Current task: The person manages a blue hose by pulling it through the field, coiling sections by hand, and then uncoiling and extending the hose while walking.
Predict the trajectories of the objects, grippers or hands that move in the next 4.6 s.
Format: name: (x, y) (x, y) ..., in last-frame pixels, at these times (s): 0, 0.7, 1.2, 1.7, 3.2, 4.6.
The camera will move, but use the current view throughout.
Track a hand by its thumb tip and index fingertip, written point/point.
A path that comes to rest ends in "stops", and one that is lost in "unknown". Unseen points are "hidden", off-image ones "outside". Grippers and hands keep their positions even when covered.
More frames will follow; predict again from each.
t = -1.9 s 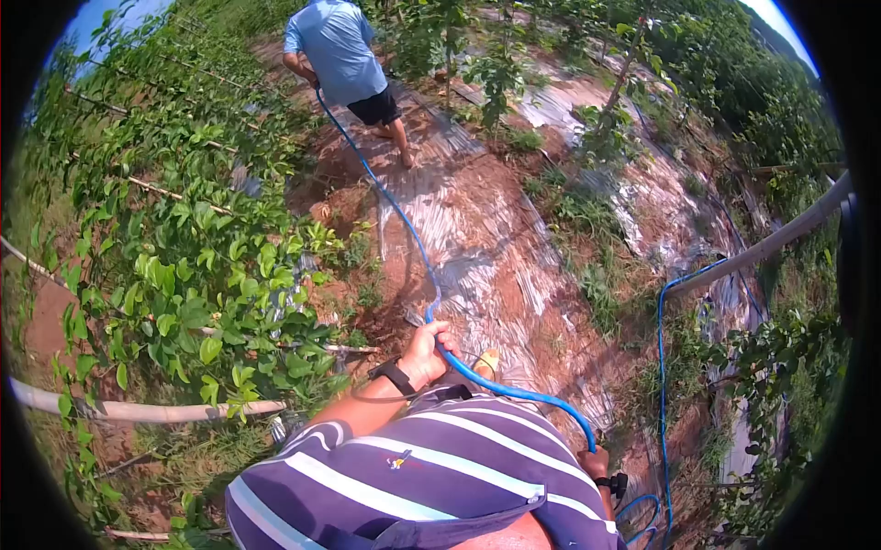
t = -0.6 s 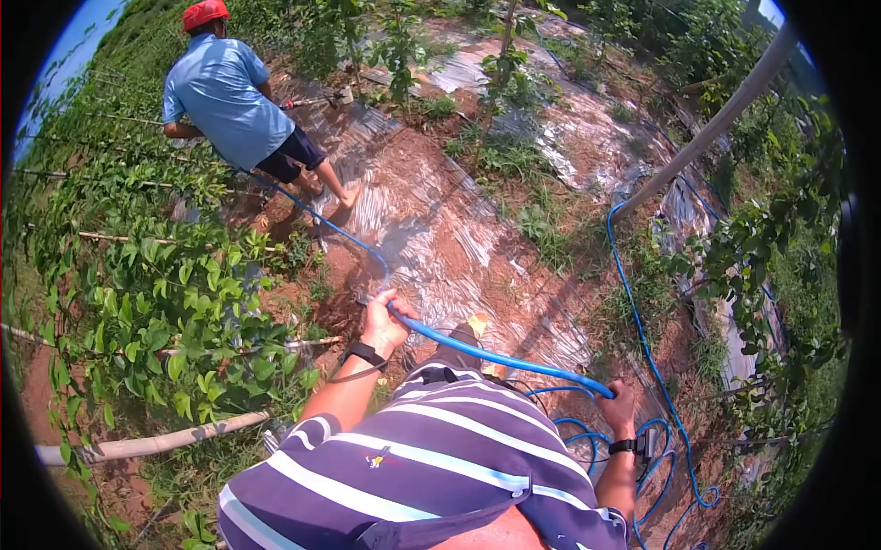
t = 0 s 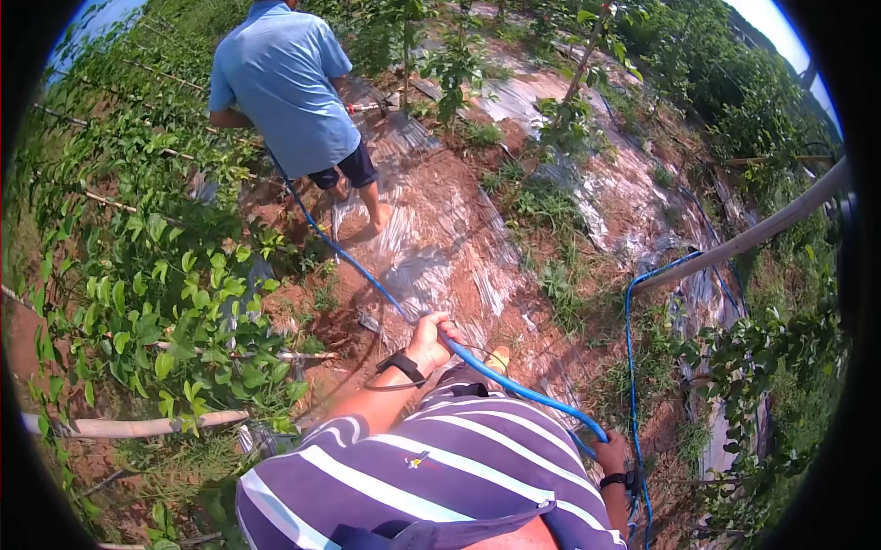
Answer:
blue hose: (523, 392) (542, 357) (554, 363) (543, 359) (510, 374) (504, 373)
left hand: (447, 312)/(440, 322) (459, 291)/(456, 299) (478, 312)/(477, 319) (460, 303)/(459, 308) (438, 311)/(436, 315) (437, 311)/(437, 316)
right hand: (597, 442)/(600, 439) (607, 395)/(608, 392) (610, 386)/(613, 385) (607, 391)/(610, 389) (574, 421)/(577, 419) (563, 421)/(568, 419)

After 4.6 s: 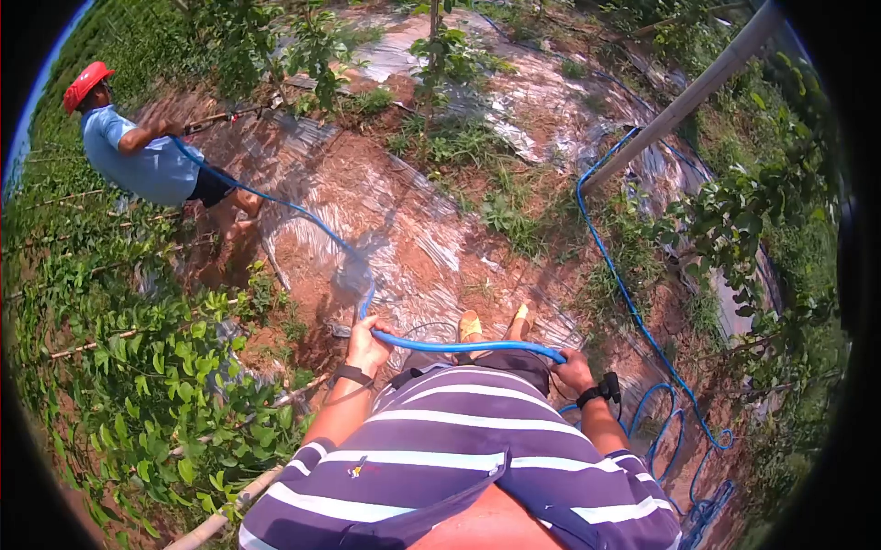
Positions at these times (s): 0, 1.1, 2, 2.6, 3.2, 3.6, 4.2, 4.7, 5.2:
blue hose: (468, 346) (480, 328) (467, 338) (467, 338) (465, 340) stops
left hand: (374, 315)/(375, 321) (398, 290)/(399, 298) (394, 307)/(399, 313) (392, 310)/(398, 315) (394, 311)/(398, 314) (390, 311)/(395, 314) (383, 315)/(387, 317) (386, 316)/(391, 319) (389, 314)/(394, 316)
right hand: (553, 366)/(558, 361) (546, 352)/(545, 347) (533, 355)/(535, 347) (532, 357)/(534, 348) (531, 358)/(534, 351) (527, 355)/(528, 347) stops

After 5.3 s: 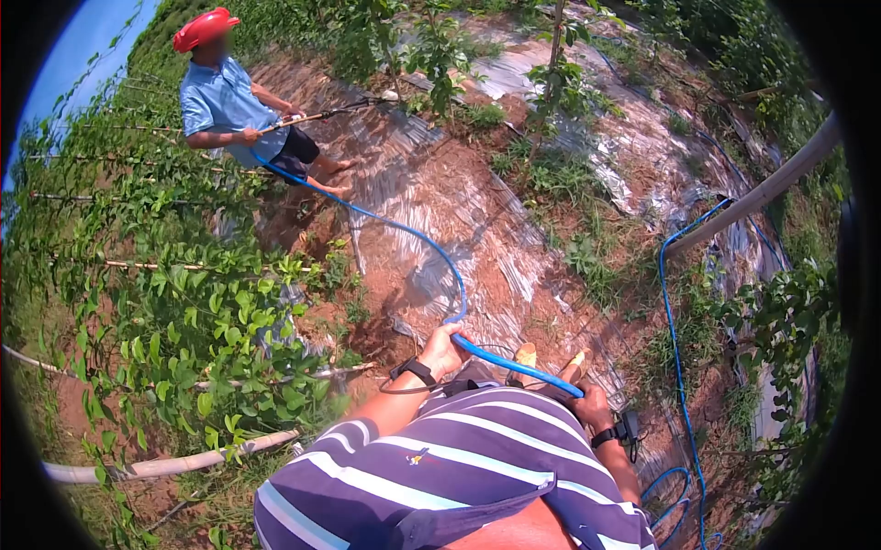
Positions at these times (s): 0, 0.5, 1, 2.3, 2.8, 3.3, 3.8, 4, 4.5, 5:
blue hose: (516, 366) (513, 367) (507, 356) (533, 235) (487, 223) (490, 242) (513, 258) (518, 260) stops
left hand: (458, 324)/(463, 327) (455, 324)/(459, 330) (441, 322)/(445, 326) (409, 215)/(411, 222) (387, 199)/(387, 204) (388, 225)/(389, 230) (413, 238)/(414, 242) (420, 238)/(422, 242) stops
right hand: (573, 398)/(577, 392) (570, 397)/(573, 390) (573, 378)/(574, 372) (623, 273)/(627, 273) (593, 267)/(599, 267) (592, 275)/(597, 274) (611, 296)/(615, 293) (616, 302)/(618, 301) (617, 306)/(619, 307) (616, 309)/(618, 310)

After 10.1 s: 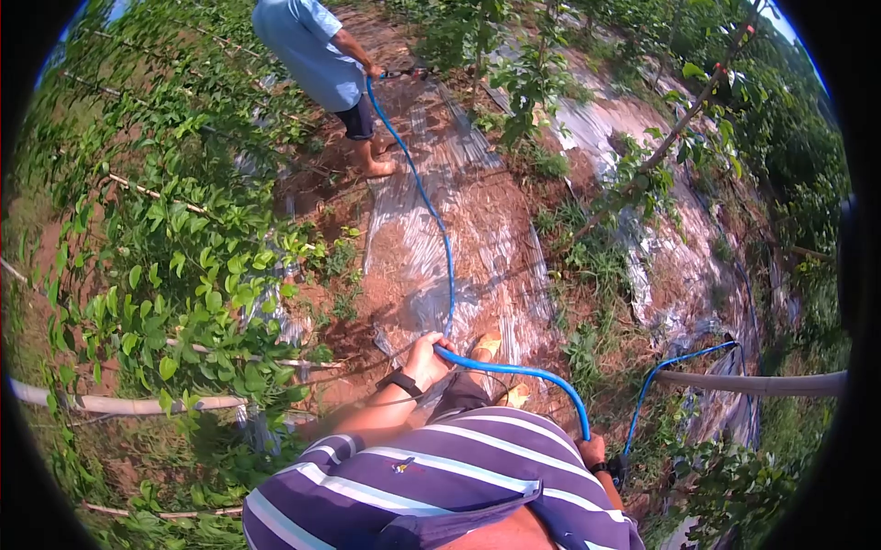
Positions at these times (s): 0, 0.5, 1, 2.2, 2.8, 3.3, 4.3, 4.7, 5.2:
blue hose: (520, 370) (516, 373) (515, 370) (512, 307) (516, 331) (526, 338) (534, 323) stops
left hand: (438, 332)/(440, 340) (435, 335)/(434, 341) (430, 338)/(430, 345) (424, 258)/(421, 263) (446, 252)/(445, 255) (473, 240)/(470, 245) (458, 244)/(457, 249) stops
right hand: (580, 440)/(582, 441) (575, 442)/(578, 442) (578, 437)/(581, 438) (568, 400)/(572, 401) (537, 426)/(540, 431) (527, 431)/(529, 432) (530, 417)/(532, 415) stops

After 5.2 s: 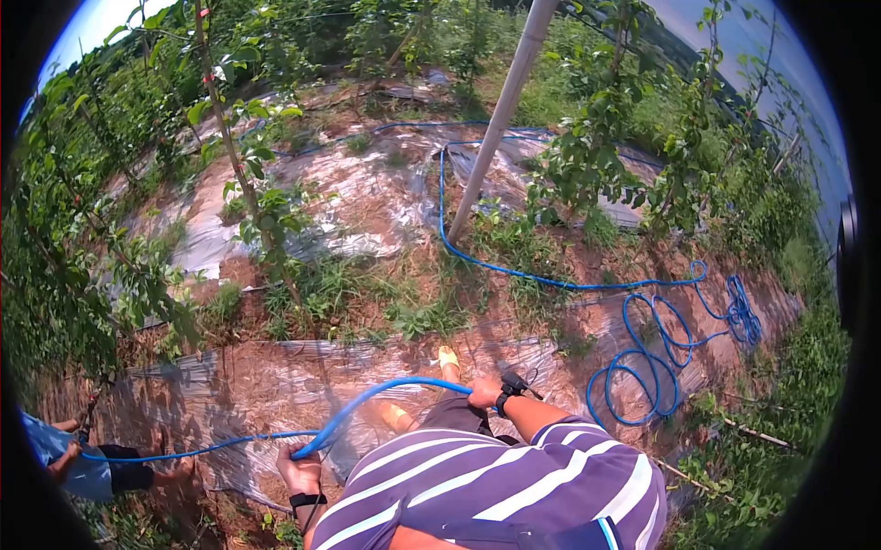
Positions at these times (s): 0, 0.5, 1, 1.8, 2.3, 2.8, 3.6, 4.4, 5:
blue hose: (376, 389) (379, 389) (376, 387) (378, 389) (371, 388) (375, 392) (361, 404) (366, 411) (368, 414)
left hand: (284, 444)/(290, 448) (291, 446)/(292, 452) (289, 449)/(291, 453) (289, 448)/(291, 452) (288, 452)/(290, 455) (291, 451)/(295, 454) (289, 451)/(294, 456) (296, 469)/(301, 475) (283, 463)/(288, 466)
right hand: (473, 396)/(468, 394) (472, 396)/(468, 394) (469, 396)/(467, 394) (470, 401)/(466, 399) (465, 398)/(462, 395) (470, 399)/(467, 399) (469, 402)/(471, 399) (462, 387)/(462, 381) (454, 369)/(453, 365)

